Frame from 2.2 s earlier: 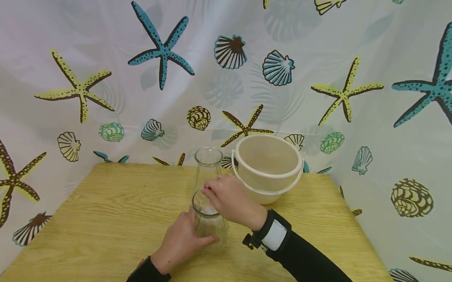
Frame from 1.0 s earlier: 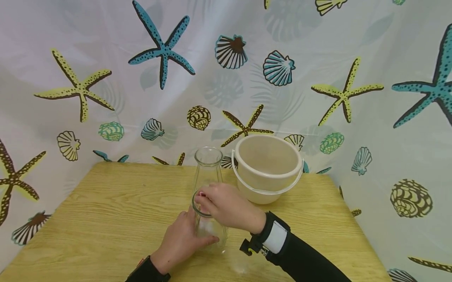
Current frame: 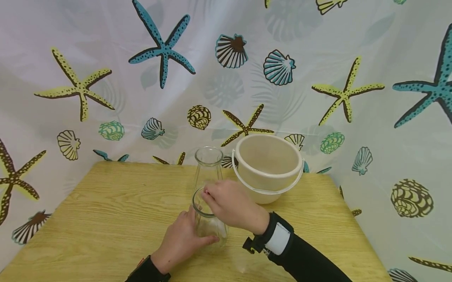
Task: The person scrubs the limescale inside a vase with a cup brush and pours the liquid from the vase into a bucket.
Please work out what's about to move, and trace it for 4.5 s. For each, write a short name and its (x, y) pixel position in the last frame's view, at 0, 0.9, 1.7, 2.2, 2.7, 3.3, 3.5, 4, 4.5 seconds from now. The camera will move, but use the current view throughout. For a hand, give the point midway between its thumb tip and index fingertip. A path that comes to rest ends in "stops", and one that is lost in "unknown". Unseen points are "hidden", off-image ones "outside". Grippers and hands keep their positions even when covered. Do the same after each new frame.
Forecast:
clear glass vase: (210, 224) (210, 222) (211, 222) (216, 222) (218, 222) stops
pink-handled sponge cup brush: (208, 211) (208, 216) (212, 218) (217, 216) (229, 209) (241, 199) (241, 199) (226, 219) (239, 205)
left hand: (210, 213) (216, 213) (221, 210) (226, 211) (229, 210) (227, 213) stops
right hand: (208, 195) (203, 199) (208, 199) (222, 197) (235, 192) (257, 176) (257, 177) (238, 199) (255, 182)

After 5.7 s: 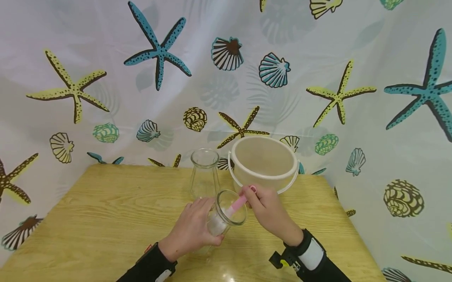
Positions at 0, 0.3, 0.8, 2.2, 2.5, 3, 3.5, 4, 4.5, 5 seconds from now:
pink-handled sponge cup brush: (230, 211) (235, 206) (234, 209) (237, 205) (228, 212) (226, 213) (238, 207) (229, 211) (220, 218) (244, 202)
right hand: (242, 191) (249, 186) (246, 192) (247, 193) (237, 199) (235, 199) (254, 190) (243, 193) (232, 200) (260, 183)

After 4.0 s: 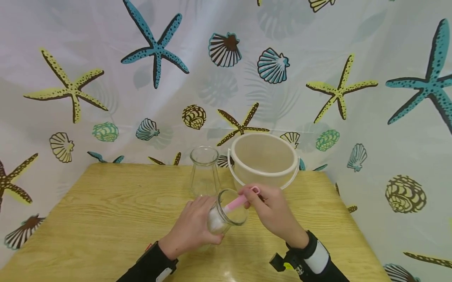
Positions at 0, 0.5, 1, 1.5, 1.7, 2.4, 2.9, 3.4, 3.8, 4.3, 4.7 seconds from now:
pink-handled sponge cup brush: (227, 209) (219, 216) (242, 200) (227, 208) (221, 214) (231, 209) (235, 207) (220, 223) (222, 218) (239, 202) (232, 211)
right hand: (242, 191) (231, 198) (259, 181) (240, 191) (232, 198) (248, 188) (250, 188) (229, 207) (235, 200) (255, 183) (244, 193)

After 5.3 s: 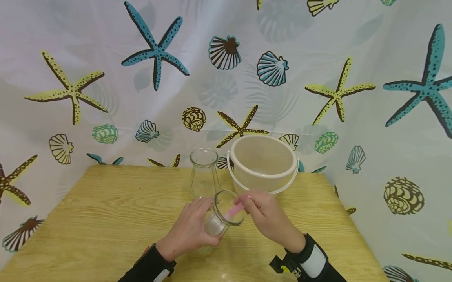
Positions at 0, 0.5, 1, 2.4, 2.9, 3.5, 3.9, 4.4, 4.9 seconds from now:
pink-handled sponge cup brush: (227, 216) (238, 204) (229, 214) (235, 207) (225, 213) (230, 209) (235, 208) (222, 216) (222, 213)
right hand: (239, 198) (253, 188) (239, 198) (245, 196) (235, 200) (239, 195) (243, 197) (229, 204) (230, 201)

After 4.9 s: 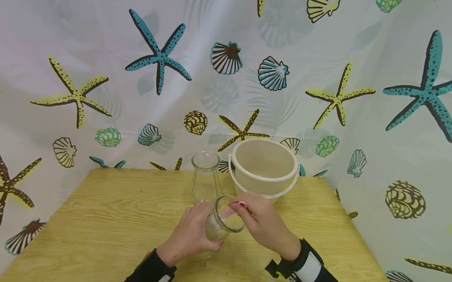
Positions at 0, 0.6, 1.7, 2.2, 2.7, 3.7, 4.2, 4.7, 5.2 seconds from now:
pink-handled sponge cup brush: (223, 216) (230, 213) (232, 212) (231, 211) (218, 221) (225, 223) (220, 226) (218, 220) (217, 224)
right hand: (232, 204) (240, 200) (247, 196) (246, 196) (230, 206) (237, 206) (229, 210) (224, 208) (227, 210)

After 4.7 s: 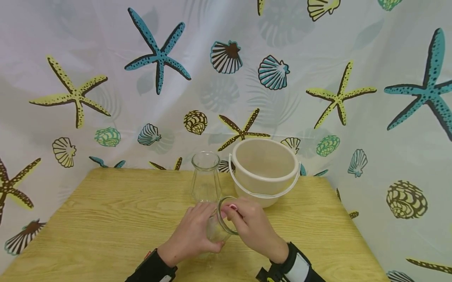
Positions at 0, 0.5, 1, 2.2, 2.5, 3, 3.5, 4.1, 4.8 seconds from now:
pink-handled sponge cup brush: (218, 220) (217, 224) (220, 220) (232, 221) (245, 212) (280, 195) (280, 197) (251, 224) (242, 247)
right hand: (224, 208) (227, 210) (227, 205) (248, 204) (264, 197) (306, 183) (299, 187) (252, 223) (240, 264)

